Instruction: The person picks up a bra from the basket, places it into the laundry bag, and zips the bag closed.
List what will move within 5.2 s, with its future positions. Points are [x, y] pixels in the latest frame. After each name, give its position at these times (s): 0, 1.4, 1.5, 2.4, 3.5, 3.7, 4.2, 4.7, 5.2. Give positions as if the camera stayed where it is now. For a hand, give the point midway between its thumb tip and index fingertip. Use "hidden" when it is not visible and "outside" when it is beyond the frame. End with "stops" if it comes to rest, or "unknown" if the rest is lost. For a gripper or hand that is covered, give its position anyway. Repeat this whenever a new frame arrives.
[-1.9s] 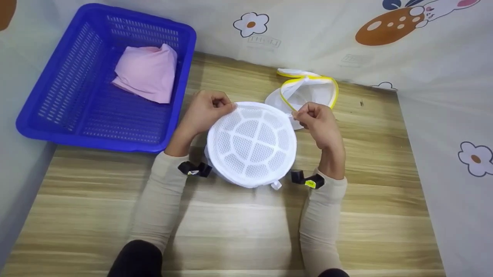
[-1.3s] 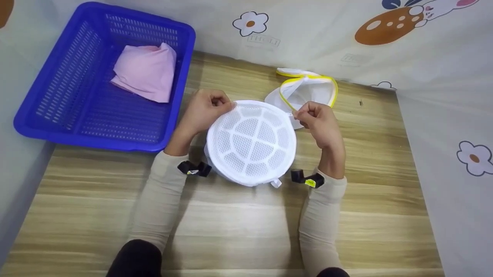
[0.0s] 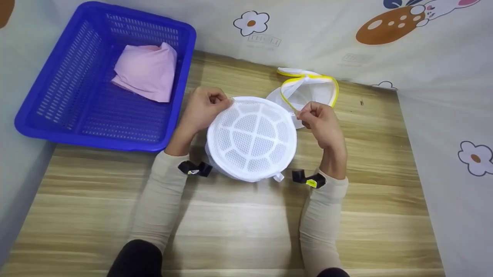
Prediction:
left hand: [226, 106] [218, 100] [218, 100] [232, 103] [240, 113] [239, 111] [243, 110] [240, 109] [236, 108]
right hand: [297, 119] [300, 118] [299, 118] [298, 115] [290, 114] stops

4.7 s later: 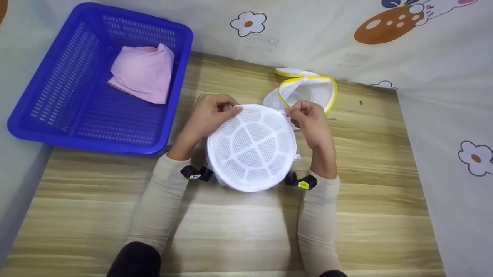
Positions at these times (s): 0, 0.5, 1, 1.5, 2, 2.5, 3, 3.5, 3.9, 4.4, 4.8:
white round mesh laundry bag: [251, 148] [250, 146] [249, 146] [248, 145] [247, 145] [247, 145] [248, 145] [247, 145] [246, 142] stops
left hand: [237, 111] [234, 110] [233, 109] [230, 108] [230, 108] [230, 108] [230, 107] [230, 108] [227, 106] stops

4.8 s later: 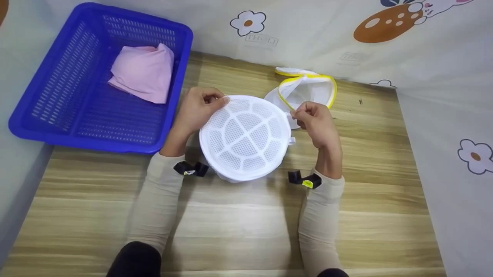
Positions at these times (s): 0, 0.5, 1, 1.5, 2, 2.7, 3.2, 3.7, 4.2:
left hand: [224, 102] [224, 101] [221, 99] [217, 96] [217, 96] [213, 95] [218, 96] [226, 106] [235, 109]

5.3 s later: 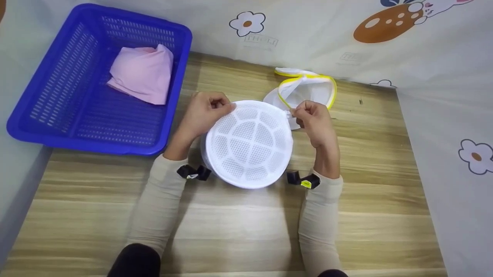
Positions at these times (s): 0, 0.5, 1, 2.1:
white round mesh laundry bag: [248, 144] [248, 143] [246, 140] [237, 120]
left hand: [229, 110] [228, 108] [225, 104] [207, 92]
right hand: [292, 117] [294, 118] [293, 119] [318, 109]

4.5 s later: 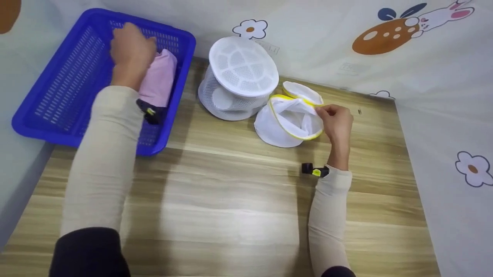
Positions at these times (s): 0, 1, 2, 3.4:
pink bra: [158, 78] [158, 78] [155, 74] [162, 29]

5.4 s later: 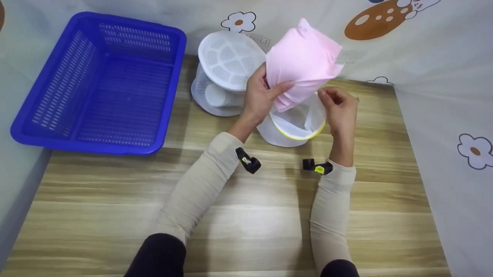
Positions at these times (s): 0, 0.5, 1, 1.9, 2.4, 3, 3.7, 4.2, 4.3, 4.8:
pink bra: [303, 63] [306, 78] [299, 96] [294, 118] [291, 117] [282, 117] stops
left hand: [285, 76] [288, 87] [282, 100] [282, 124] [281, 121] [253, 110] [259, 106] [262, 111] stops
right hand: [318, 93] [322, 97] [323, 93] [319, 93] [318, 95] [319, 96] [319, 103] [312, 105] [311, 104] [307, 104]

